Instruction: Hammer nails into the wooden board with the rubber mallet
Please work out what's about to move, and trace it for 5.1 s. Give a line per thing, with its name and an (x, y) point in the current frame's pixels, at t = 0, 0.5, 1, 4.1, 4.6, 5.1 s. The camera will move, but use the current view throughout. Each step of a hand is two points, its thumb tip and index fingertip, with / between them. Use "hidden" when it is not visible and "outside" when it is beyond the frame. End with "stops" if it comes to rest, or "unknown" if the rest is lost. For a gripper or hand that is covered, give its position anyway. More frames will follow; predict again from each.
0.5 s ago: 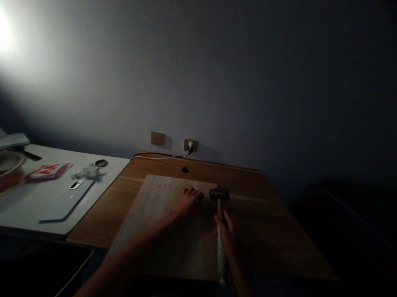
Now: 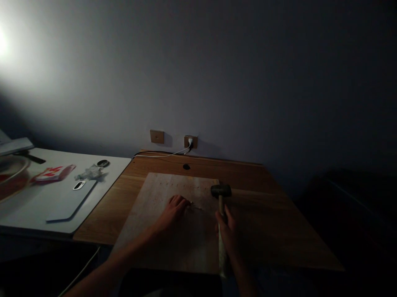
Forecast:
rubber mallet: (221, 211) (221, 210) (221, 210) (214, 205) (213, 205) (217, 202)
left hand: (184, 207)/(190, 206) (201, 198)/(207, 197) (204, 211)/(210, 212) (203, 188)/(208, 182) stops
right hand: (216, 210)/(220, 204) (215, 210)/(222, 203) (215, 210)/(220, 204) (207, 205)/(210, 201) (207, 203)/(211, 200) (211, 195)/(211, 200)

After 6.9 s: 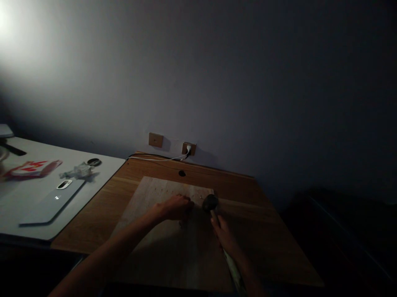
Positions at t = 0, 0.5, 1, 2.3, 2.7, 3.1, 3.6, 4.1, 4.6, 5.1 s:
rubber mallet: (216, 224) (217, 223) (217, 223) (211, 210) (206, 209) (216, 205) (216, 208) (210, 222) stops
left hand: (186, 214)/(187, 215) (191, 192)/(195, 194) (190, 194)/(194, 195) (190, 196)/(195, 187) (190, 196)/(195, 187) (189, 197)/(195, 188) (188, 197)/(193, 189) (183, 214)/(185, 220) (184, 195)/(188, 197) (184, 194)/(186, 194)
right hand: (209, 216)/(210, 220) (208, 218)/(209, 218) (210, 217)/(210, 217) (202, 202)/(203, 207) (198, 201)/(199, 206) (207, 197)/(206, 203) (207, 200)/(206, 206) (202, 216)/(203, 221) stops

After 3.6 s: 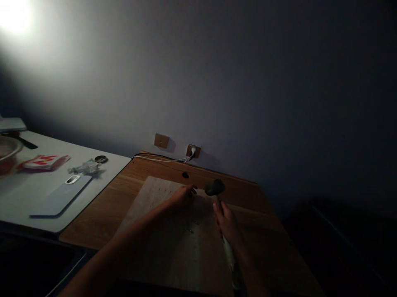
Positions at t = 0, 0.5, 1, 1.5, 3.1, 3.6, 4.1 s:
rubber mallet: (220, 211) (214, 226) (213, 228) (212, 227) (213, 215) (214, 227) (213, 228)
left hand: (191, 199)/(197, 192) (187, 216)/(189, 222) (187, 197)/(192, 199) (188, 196)/(190, 196) (186, 199)/(192, 190) (199, 226)/(204, 227) (180, 193)/(185, 193)
right hand: (212, 203)/(210, 209) (206, 219)/(206, 224) (206, 221)/(205, 223) (205, 221)/(205, 222) (205, 208)/(205, 213) (208, 220)/(206, 220) (207, 221)/(206, 221)

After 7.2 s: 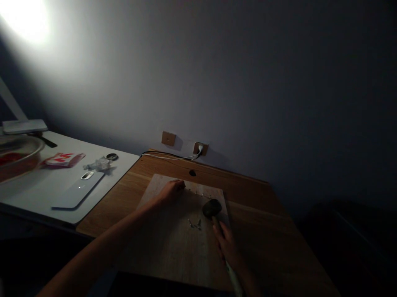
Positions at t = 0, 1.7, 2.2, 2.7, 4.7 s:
rubber mallet: (218, 228) (212, 220) (196, 199) (196, 200) (220, 229)
left hand: (179, 190)/(183, 191) (179, 191)/(184, 189) (178, 191)/(184, 183) (178, 191)/(184, 183) (172, 189)/(175, 188)
right hand: (212, 224)/(214, 222) (204, 214)/(204, 219) (189, 190)/(189, 196) (189, 190)/(189, 196) (214, 225)/(214, 223)

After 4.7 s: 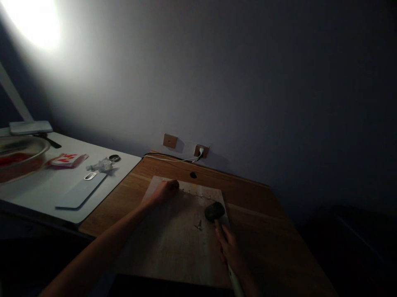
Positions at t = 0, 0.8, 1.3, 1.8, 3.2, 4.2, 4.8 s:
rubber mallet: (220, 231) (215, 224) (192, 201) (194, 199) (220, 232) hidden (187, 199)
left hand: (173, 190)/(177, 190) (174, 190)/(178, 190) (174, 192)/(180, 184) (174, 192)/(180, 183) (200, 231)/(202, 231) (169, 189)/(173, 189) (168, 190)/(174, 181)
right hand: (215, 227)/(215, 225) (208, 219)/(207, 224) (184, 193)/(184, 199) (185, 191)/(185, 197) (215, 226)/(213, 223) unknown

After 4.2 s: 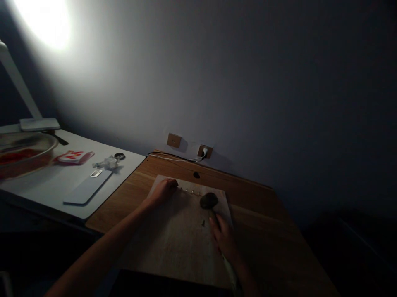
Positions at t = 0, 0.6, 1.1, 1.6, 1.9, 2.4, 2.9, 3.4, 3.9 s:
rubber mallet: hidden (191, 199) (193, 194) (224, 231) (225, 233) (226, 234) (227, 233) (226, 232) (187, 198)
small metal nail: (203, 223) (203, 223) (203, 223) (203, 223) (194, 212) (180, 196) (169, 183) stops
left hand: (173, 188)/(177, 188) (172, 189)/(178, 180) (172, 190)/(177, 181) (172, 189)/(177, 182) (191, 206)/(198, 206) (204, 229)/(200, 230) (167, 184)/(171, 183) (167, 188)/(171, 188) (166, 189)/(172, 180)

